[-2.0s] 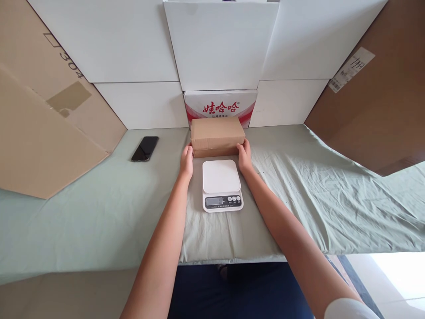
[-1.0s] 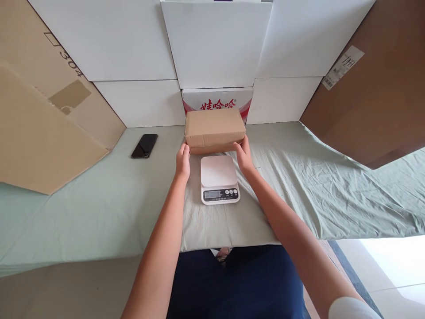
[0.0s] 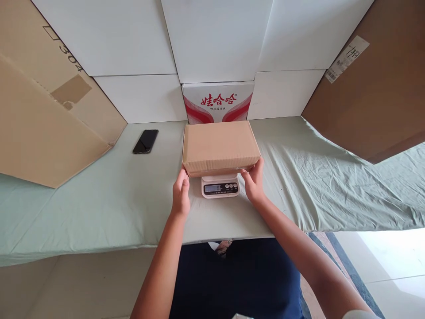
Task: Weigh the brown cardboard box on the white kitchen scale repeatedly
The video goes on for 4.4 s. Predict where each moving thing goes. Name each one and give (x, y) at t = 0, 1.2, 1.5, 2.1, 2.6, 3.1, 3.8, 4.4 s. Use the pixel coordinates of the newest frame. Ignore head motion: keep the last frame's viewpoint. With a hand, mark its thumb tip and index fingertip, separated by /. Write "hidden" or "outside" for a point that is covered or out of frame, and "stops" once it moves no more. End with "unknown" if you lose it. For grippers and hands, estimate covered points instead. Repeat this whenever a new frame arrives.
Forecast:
right hand: (242, 169)/(248, 156) (243, 168)/(248, 156) (261, 161)/(263, 152) (271, 157)/(267, 156) (272, 155)/(266, 154) (272, 154)/(263, 150) (263, 154)/(256, 149) (246, 159)/(245, 150)

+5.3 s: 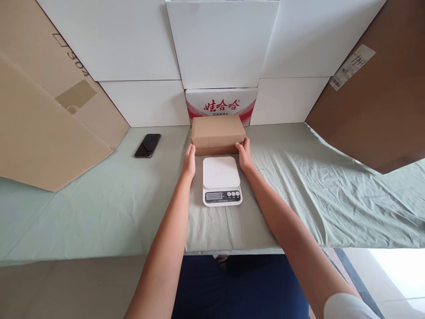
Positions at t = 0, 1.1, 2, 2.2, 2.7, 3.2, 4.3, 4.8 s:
small brown cardboard box: (218, 135) (220, 135) (220, 135) (219, 135) (218, 132) (224, 153) (223, 158) (223, 158)
left hand: (193, 144)/(196, 138) (188, 144)/(189, 138) (193, 145)/(196, 139) (193, 145)/(196, 139) (193, 144)/(196, 137) (185, 189)/(189, 166) (186, 189)/(191, 169) (183, 189)/(187, 167)
right hand: (236, 142)/(240, 137) (247, 143)/(252, 136) (240, 145)/(239, 136) (239, 145)/(238, 135) (236, 145)/(238, 132) unknown

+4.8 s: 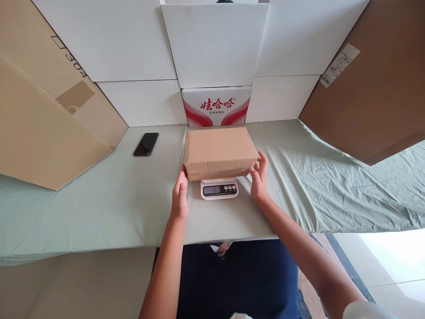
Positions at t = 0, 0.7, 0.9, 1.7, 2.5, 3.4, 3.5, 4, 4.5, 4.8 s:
right hand: (251, 167)/(257, 153) (259, 162)/(260, 153) (258, 161)/(259, 154) (261, 158)/(260, 154) (263, 157)/(260, 154) stops

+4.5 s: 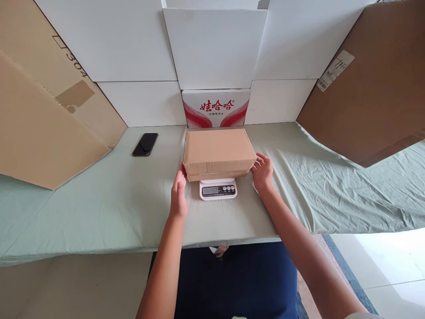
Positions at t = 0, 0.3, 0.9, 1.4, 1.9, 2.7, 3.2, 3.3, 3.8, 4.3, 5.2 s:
small brown cardboard box: (219, 154) (219, 154) (219, 154) (219, 154) (219, 154) (219, 154) (222, 130) (221, 121) (214, 133) stops
right hand: (264, 157)/(258, 155) (264, 157)/(258, 155) (264, 157)/(258, 155) (264, 155)/(258, 156) (263, 156)/(258, 156) (261, 158)/(255, 155) (246, 145)/(247, 140) (242, 136)/(244, 130) (231, 139)/(235, 132) (255, 138)/(257, 135) (252, 137)/(252, 135)

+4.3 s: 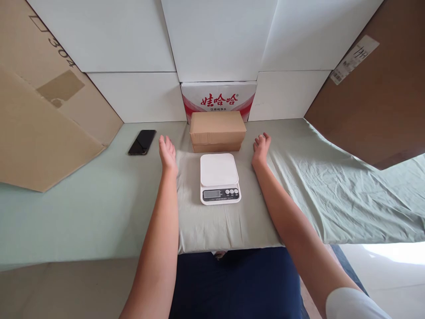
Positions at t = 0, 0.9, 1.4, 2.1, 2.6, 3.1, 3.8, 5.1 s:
small brown cardboard box: (217, 131) (217, 131) (217, 131) (225, 139) (221, 153) stops
left hand: (157, 139)/(160, 134) (167, 137)/(173, 133) (178, 136)/(186, 134) (183, 166)/(190, 148) (179, 193)/(184, 168) (182, 187)/(186, 166) (176, 187)/(178, 166) unknown
right hand: (260, 136)/(262, 133) (258, 135)/(257, 133) (246, 136)/(245, 130) (248, 160)/(255, 143) (248, 174)/(254, 151) (247, 172)/(254, 151) (270, 162)/(272, 148) (282, 157)/(271, 155)

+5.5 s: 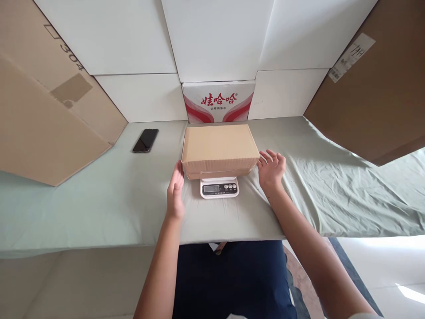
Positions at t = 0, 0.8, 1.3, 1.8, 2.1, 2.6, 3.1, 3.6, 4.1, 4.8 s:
small brown cardboard box: (219, 151) (219, 151) (223, 137) (218, 129) stops
right hand: (278, 152)/(268, 152) (263, 159)/(257, 148) (252, 153)/(253, 140) (239, 136)/(240, 127) (239, 135)/(241, 128) (239, 134)/(241, 127) (247, 133)/(250, 127) (245, 134)/(246, 128) (241, 135)/(241, 128) (238, 134)/(237, 128)

